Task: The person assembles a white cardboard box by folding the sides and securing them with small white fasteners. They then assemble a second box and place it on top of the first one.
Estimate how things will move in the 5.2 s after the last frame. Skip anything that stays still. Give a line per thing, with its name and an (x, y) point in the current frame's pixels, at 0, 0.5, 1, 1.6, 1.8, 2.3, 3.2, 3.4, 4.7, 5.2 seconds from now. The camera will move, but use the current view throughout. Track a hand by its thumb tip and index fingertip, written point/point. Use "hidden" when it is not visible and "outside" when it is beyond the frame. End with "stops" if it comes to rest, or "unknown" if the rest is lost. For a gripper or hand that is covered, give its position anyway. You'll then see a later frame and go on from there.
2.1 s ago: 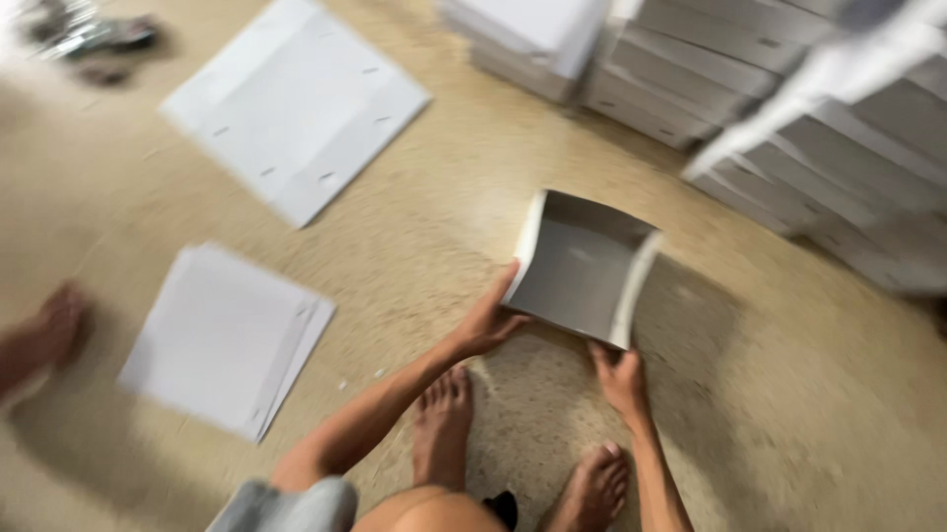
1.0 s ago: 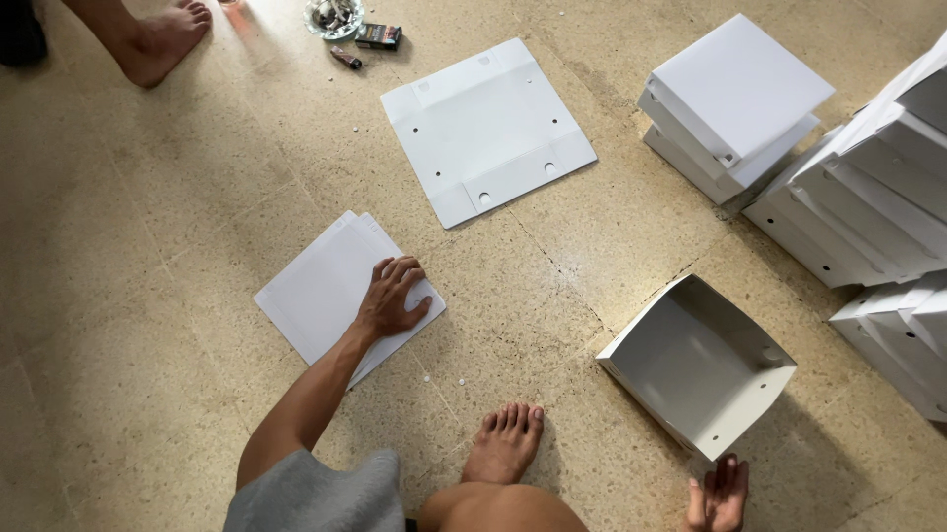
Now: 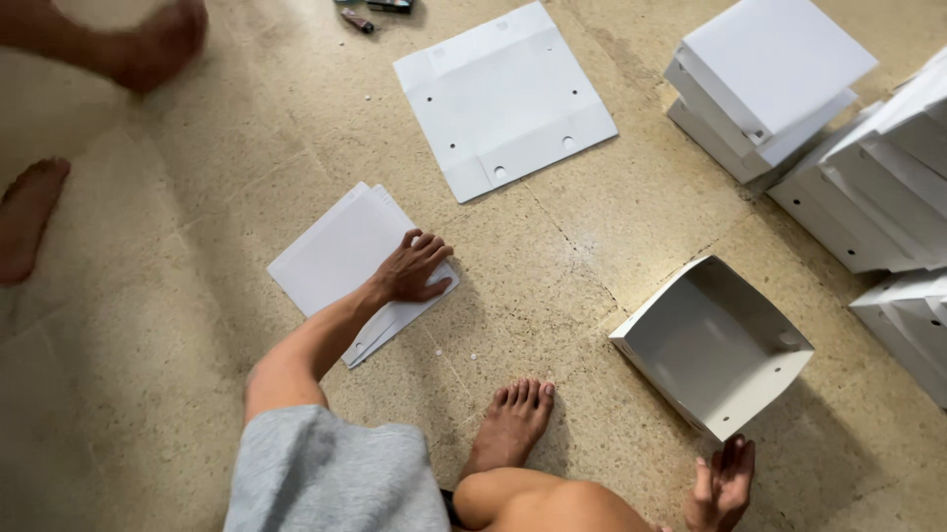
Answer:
foldable cardboard lid sheet: (357, 270) (357, 268) (357, 268) (359, 268) (353, 266) (353, 267) (359, 272) (358, 273) (375, 244) (634, 278)
left hand: (451, 281)/(449, 256) (446, 278)/(448, 256) (441, 273)/(445, 259) (442, 278)/(443, 263) (439, 271)/(445, 261) (439, 269)/(445, 255) (385, 217)/(349, 174) (364, 238)/(351, 189) (342, 156)/(362, 171) (574, 232)/(587, 233)
right hand: (700, 461)/(751, 446) (701, 461)/(748, 444) (702, 462)/(747, 442) (700, 462)/(750, 439) (699, 461)/(749, 441) (698, 461)/(748, 440) (700, 460)/(746, 439) (696, 459)/(746, 440) (702, 463)/(746, 440) (804, 448)/(795, 423)

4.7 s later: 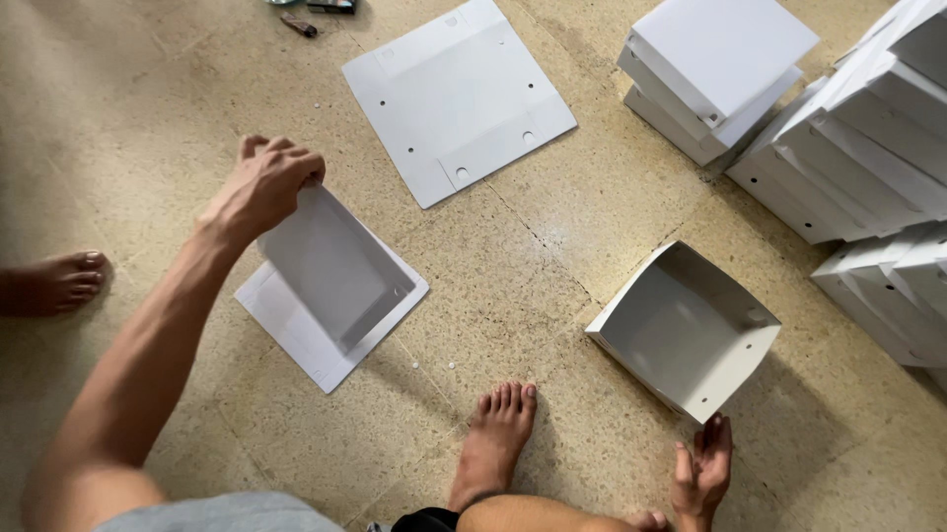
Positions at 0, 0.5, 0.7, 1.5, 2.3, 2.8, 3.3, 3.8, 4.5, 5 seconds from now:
foldable cardboard lid sheet: (333, 266) (592, 291) (667, 373) (697, 414) (727, 396) (821, 435) (834, 431) (832, 427) (832, 423) (824, 421)
left hand: (288, 177)/(311, 190) (526, 251)/(540, 249) (629, 265)/(631, 280) (641, 345)/(640, 366) (744, 461)/(750, 408) outside/(834, 495) outside/(846, 513) (823, 525)/(839, 511) (819, 531)/(840, 517) outside/(845, 522)
right hand: (684, 448)/(723, 420) (776, 428)/(766, 404) (710, 412)/(704, 383) (803, 512)/(779, 525) (828, 531)/outside (814, 522)/(829, 483) (825, 525)/(839, 486) (815, 523)/(825, 485) (816, 526)/(831, 489) outside/(815, 493)

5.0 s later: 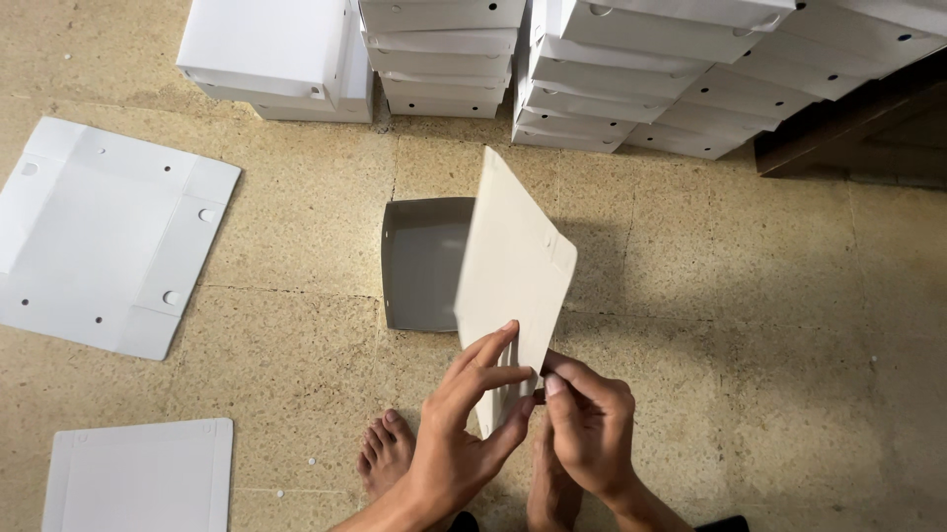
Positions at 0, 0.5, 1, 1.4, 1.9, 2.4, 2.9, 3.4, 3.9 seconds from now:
foldable cardboard lid sheet: (512, 288) (503, 303) (517, 354) (541, 380) (540, 386) (578, 426) (569, 433) (565, 433) (552, 423)
left hand: (528, 401)/(531, 378) (415, 312)/(342, 267) (419, 354)/(410, 369) (440, 377)/(412, 399) (445, 383)/(423, 404) (496, 418)/(496, 414) (485, 404)/(492, 419) (490, 403)/(488, 421) (500, 402)/(486, 422)
right hand: (552, 381)/(529, 357) (620, 323)/(627, 367) (567, 332)/(626, 281) (562, 341)/(568, 333) (567, 356)/(578, 350) (515, 367)/(526, 343) (506, 374)/(504, 353) (503, 372)/(501, 348) (501, 398)/(514, 392)

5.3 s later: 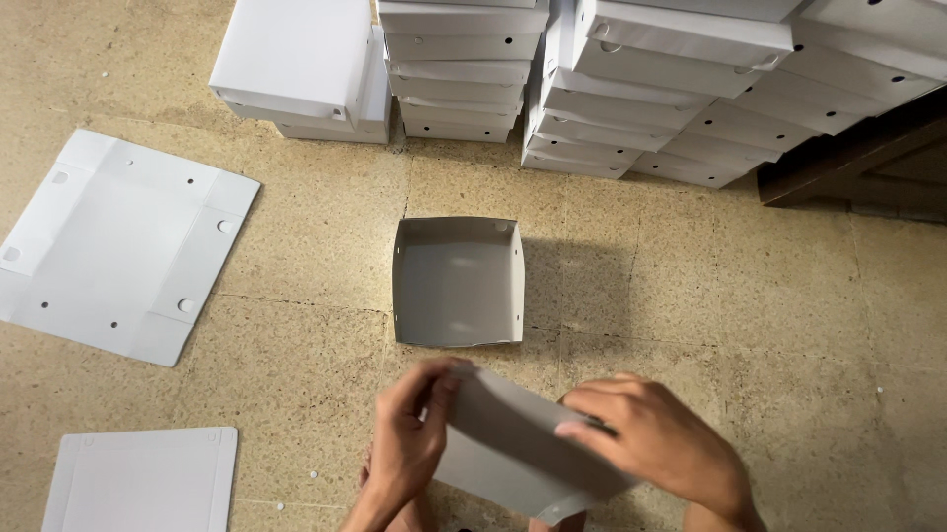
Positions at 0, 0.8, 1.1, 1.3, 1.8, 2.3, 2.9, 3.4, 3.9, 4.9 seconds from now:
open cardboard box base: (459, 281) (459, 281) (459, 281) (459, 281) (459, 281) (381, 291) (379, 283) stops
foldable cardboard lid sheet: (525, 443) (633, 292) (544, 357) (516, 355) (578, 360) (549, 373) (503, 353) (534, 309) (531, 302) (522, 286)
left hand: (450, 380)/(466, 368) (345, 352)/(336, 320) (374, 357)/(387, 317) (396, 366)/(401, 326) (402, 316)/(364, 287) (328, 302)/(303, 283) (587, 352)/(585, 339) (561, 387)/(565, 388) (533, 385)/(528, 390) (503, 372)/(504, 374)
right hand: (564, 433)/(569, 430) (692, 318)/(706, 374) (665, 329)/(696, 378) (626, 343)/(617, 358) (657, 346)/(660, 322) (626, 355)/(630, 335) (545, 392)/(557, 378) (582, 374)/(575, 380) (547, 375)/(547, 377) (521, 375)/(525, 367)

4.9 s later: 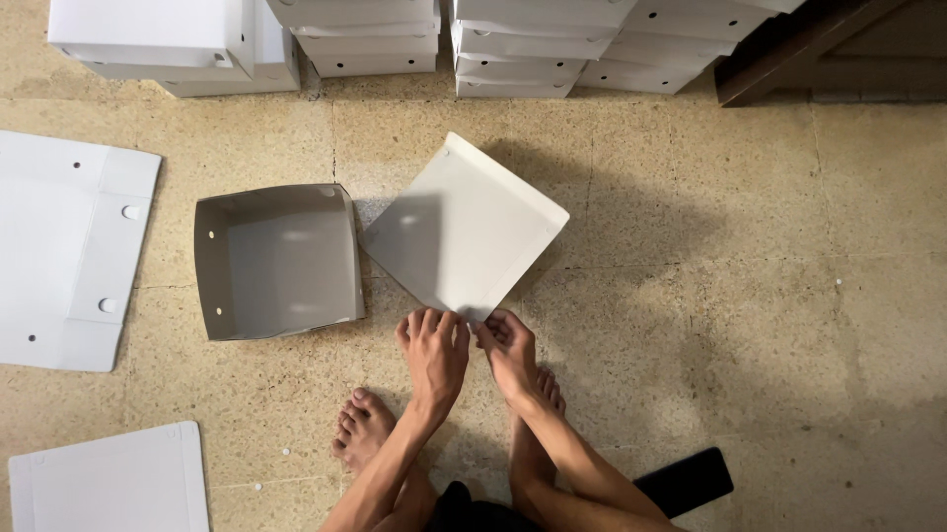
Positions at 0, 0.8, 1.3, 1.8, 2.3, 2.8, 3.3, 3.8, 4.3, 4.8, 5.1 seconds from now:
foldable cardboard lid sheet: (465, 232) (445, 228) (438, 223) (433, 229) (411, 242) (400, 241) (400, 244) (414, 253) (488, 276) (507, 256) (512, 260)
left hand: (458, 325)/(459, 327) (459, 320)/(466, 316) (454, 321)/(457, 315) (461, 322)/(461, 318) (463, 316)/(463, 313) (455, 320)/(456, 308) (458, 324)/(457, 315) (450, 336)/(451, 334) (441, 355)/(443, 349) (411, 347)/(438, 346) (417, 344)/(442, 337)
right hand: (475, 326)/(478, 317) (469, 323)/(479, 309) (466, 321)/(474, 307) (471, 318)/(480, 307) (471, 316)/(474, 305) (467, 330)/(461, 302) (474, 346)/(462, 305) (469, 336)/(459, 309) (473, 339)/(463, 344) (447, 346)/(454, 343) (462, 337)/(461, 343)

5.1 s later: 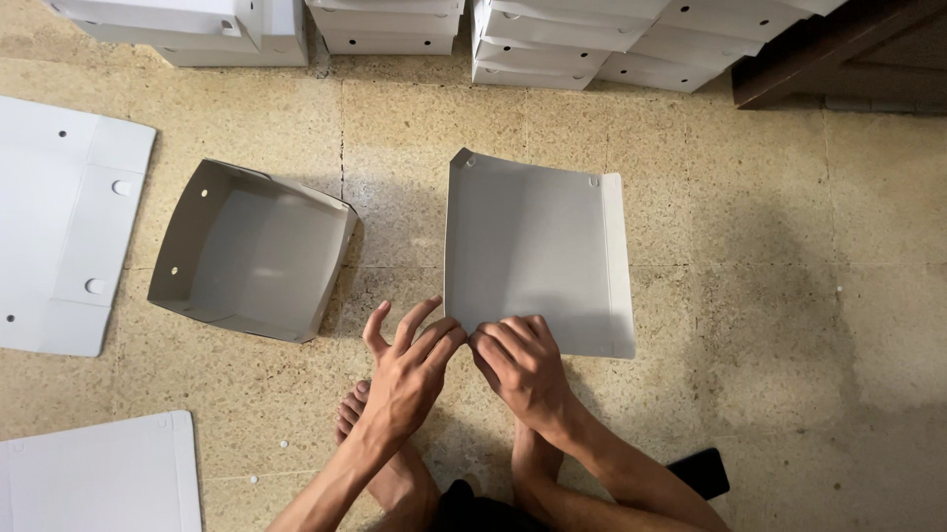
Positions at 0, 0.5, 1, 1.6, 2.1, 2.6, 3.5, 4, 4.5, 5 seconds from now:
foldable cardboard lid sheet: (537, 256) (530, 262) (488, 275) (467, 311) (447, 320) (428, 322) (419, 320) stops
left hand: (434, 339)/(462, 333) (447, 334)/(461, 338) (429, 339)/(428, 341) (510, 366)/(511, 359) (523, 263)/(526, 263) (503, 270)/(493, 267) (496, 286)/(496, 279) stops
right hand: (481, 334)/(481, 339) (478, 335)/(477, 340) (557, 318)/(568, 296) (549, 299)/(550, 303) (532, 280)/(524, 284) (508, 279)/(506, 279) (498, 282)/(497, 282) (497, 285)/(495, 287) stops

